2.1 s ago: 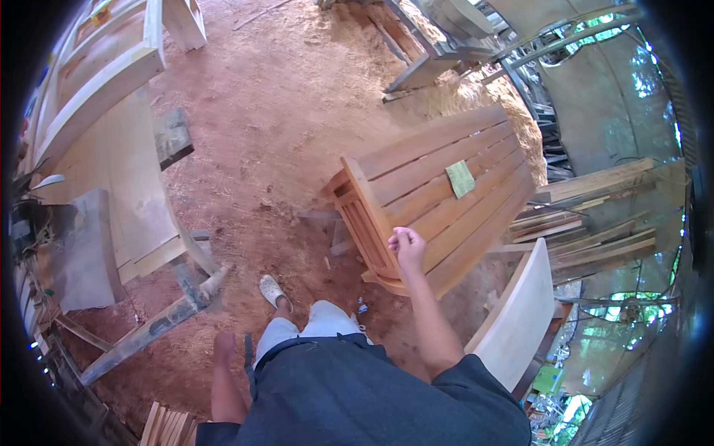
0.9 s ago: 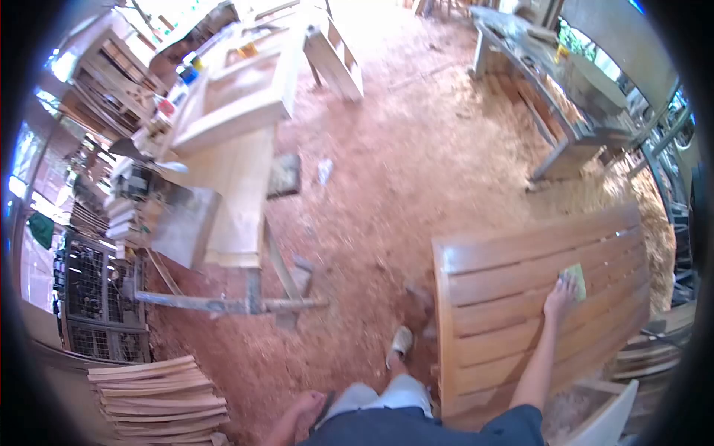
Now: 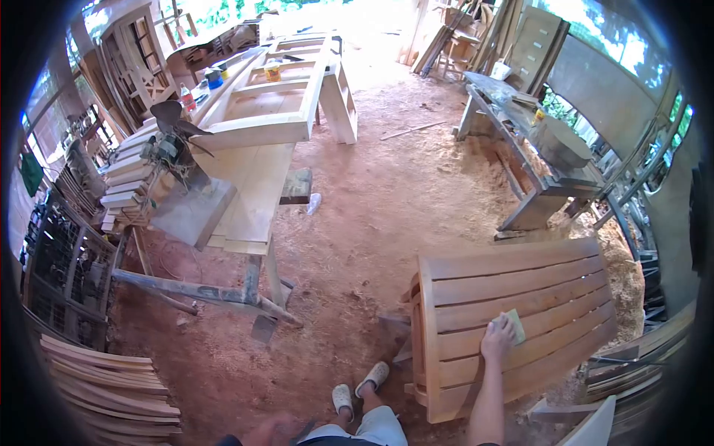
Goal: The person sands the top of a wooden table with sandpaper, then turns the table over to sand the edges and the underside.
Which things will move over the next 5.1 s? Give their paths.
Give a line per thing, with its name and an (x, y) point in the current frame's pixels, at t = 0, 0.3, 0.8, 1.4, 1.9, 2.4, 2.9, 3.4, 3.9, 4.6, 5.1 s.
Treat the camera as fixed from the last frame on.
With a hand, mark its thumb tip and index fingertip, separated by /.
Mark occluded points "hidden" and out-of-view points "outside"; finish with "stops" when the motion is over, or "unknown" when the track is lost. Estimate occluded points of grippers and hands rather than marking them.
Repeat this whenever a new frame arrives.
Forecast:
green sandpaper sheet: (511, 328) (459, 337) (492, 347) (611, 295) (594, 273) (566, 248) (592, 243) (597, 254) (520, 246) (542, 255) (500, 255)
left hand: (296, 419)/(294, 419) (291, 384)/(294, 389) (436, 342)/(432, 341) (509, 287)/(502, 265) stops
right hand: (491, 326)/(506, 316) (422, 346)/(433, 327) (457, 352)/(470, 333) (596, 287)/(603, 283) (574, 278)/(579, 266) (553, 257)/(555, 244) (579, 236)/(579, 234) (583, 246)/(589, 241) (503, 261)/(502, 243) (526, 254)/(530, 242) (478, 266)/(481, 249)

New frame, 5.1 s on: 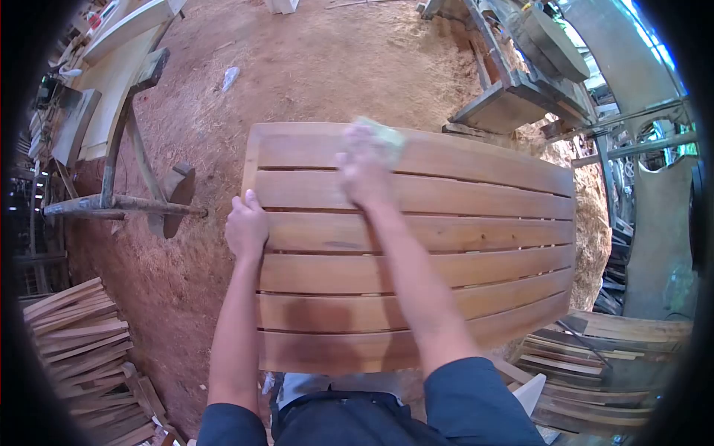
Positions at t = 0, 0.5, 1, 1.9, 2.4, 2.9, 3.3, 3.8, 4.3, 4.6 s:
green sandpaper sheet: (377, 143) (439, 142) (516, 169) (430, 147) (473, 157) (439, 150) (529, 171) (548, 173) (572, 187) (513, 182)
left hand: (248, 191)/(242, 207) (372, 152)/(366, 129) (422, 154)/(418, 133) (390, 129)/(386, 124) (425, 152)/(421, 135) (408, 141)/(407, 126) (415, 149)/(416, 132) (403, 144)/(402, 125) (393, 141)/(387, 126) (396, 141)/(387, 127)
right hand: (344, 156)/(358, 129) (414, 153)/(419, 130) (498, 166)/(509, 152) (416, 151)/(423, 131) (448, 157)/(464, 140) (421, 159)/(428, 134) (508, 169)/(513, 155) (530, 171)/(540, 158) (555, 174)/(563, 168) (506, 191)/(516, 169)

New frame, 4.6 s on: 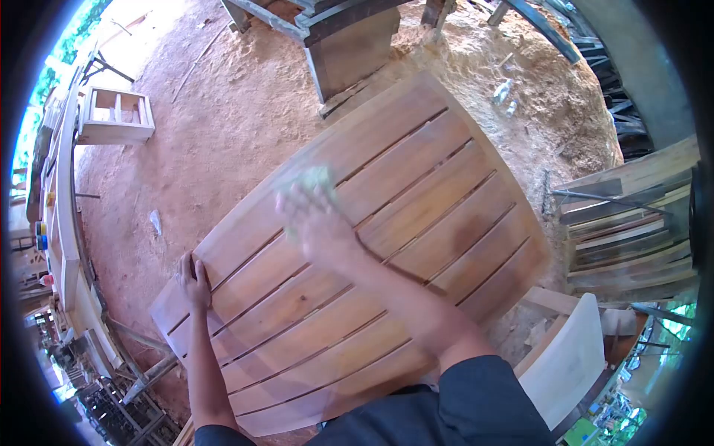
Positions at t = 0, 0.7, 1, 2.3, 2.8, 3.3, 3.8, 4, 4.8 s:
green sandpaper sheet: (309, 197) (297, 247) (205, 307) (224, 338) (462, 162) (493, 151) (328, 307) (241, 356) (212, 382)
left hand: (198, 262)/(190, 253) (193, 266)/(183, 259) (188, 346)/(173, 342) (196, 363)/(188, 361) (237, 280)/(210, 263) (235, 279)/(210, 263) (241, 278)/(209, 261) (248, 287)/(208, 258) (246, 284)/(206, 254)
right hand: (311, 214)/(298, 181) (292, 276)/(276, 246) (215, 331)/(196, 310) (225, 357)/(209, 336) (430, 175)/(441, 145) (465, 160)/(479, 135) (317, 335)/(303, 308) (245, 390)/(229, 365) (224, 396)/(209, 375)

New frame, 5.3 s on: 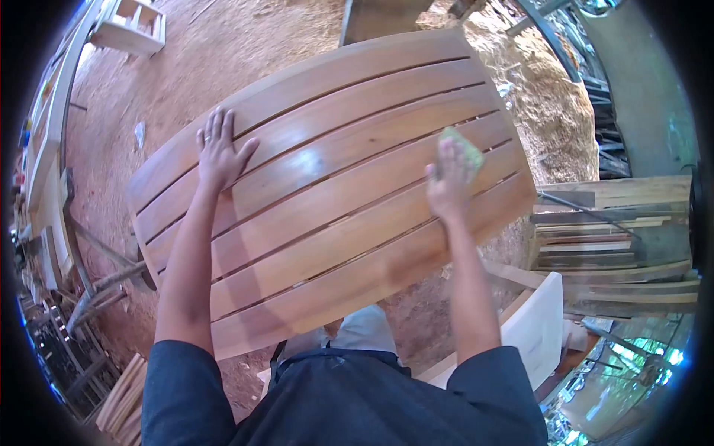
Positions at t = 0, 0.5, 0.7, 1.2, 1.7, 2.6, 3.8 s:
green sandpaper sheet: (461, 154) (501, 170) (401, 211) (390, 252) (516, 193) (269, 315) (212, 339)
right hand: (428, 167)/(445, 140) (478, 172)/(494, 153) (367, 236)/(381, 198) (354, 279)/(371, 246) (495, 189)/(512, 178) (276, 343)/(254, 320) (238, 353)/(213, 347)

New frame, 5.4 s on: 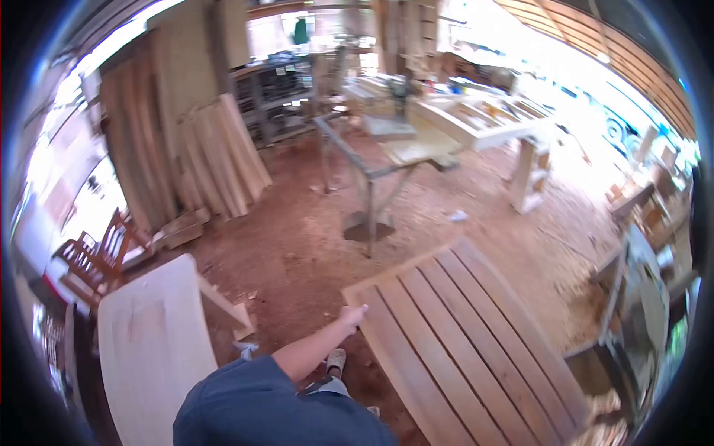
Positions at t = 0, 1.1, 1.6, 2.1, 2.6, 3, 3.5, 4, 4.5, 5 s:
green sandpaper sheet: hidden outside outside outside outside outside outside outside outside (381, 378)

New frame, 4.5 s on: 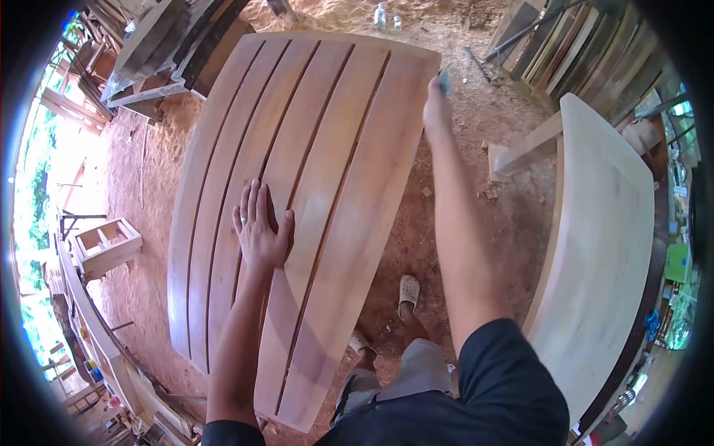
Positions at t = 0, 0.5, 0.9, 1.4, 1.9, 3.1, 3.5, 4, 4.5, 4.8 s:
green sandpaper sheet: (444, 84) (343, 366) (369, 290) (316, 418) (311, 425) (389, 265) (236, 345) (290, 428) (243, 393) (259, 406)
left hand: (289, 213)/(260, 186) (284, 262)/(263, 232) (254, 353)/(237, 332) (254, 347)/(237, 328) (254, 345)/(236, 324) (254, 355)/(236, 332) (227, 379)/(238, 353) (302, 432)/(288, 429) (253, 396)/(237, 392) (265, 406)/(246, 401)
right hand: (432, 75)/(427, 89) (326, 368)/(347, 352) (341, 303)/(376, 282) (302, 423)/(320, 411) (301, 427)/(317, 415) (397, 285)/(386, 237) (235, 344)/(226, 323) (205, 354)/(195, 338) (194, 329)/(178, 304) (190, 324)/(174, 299)

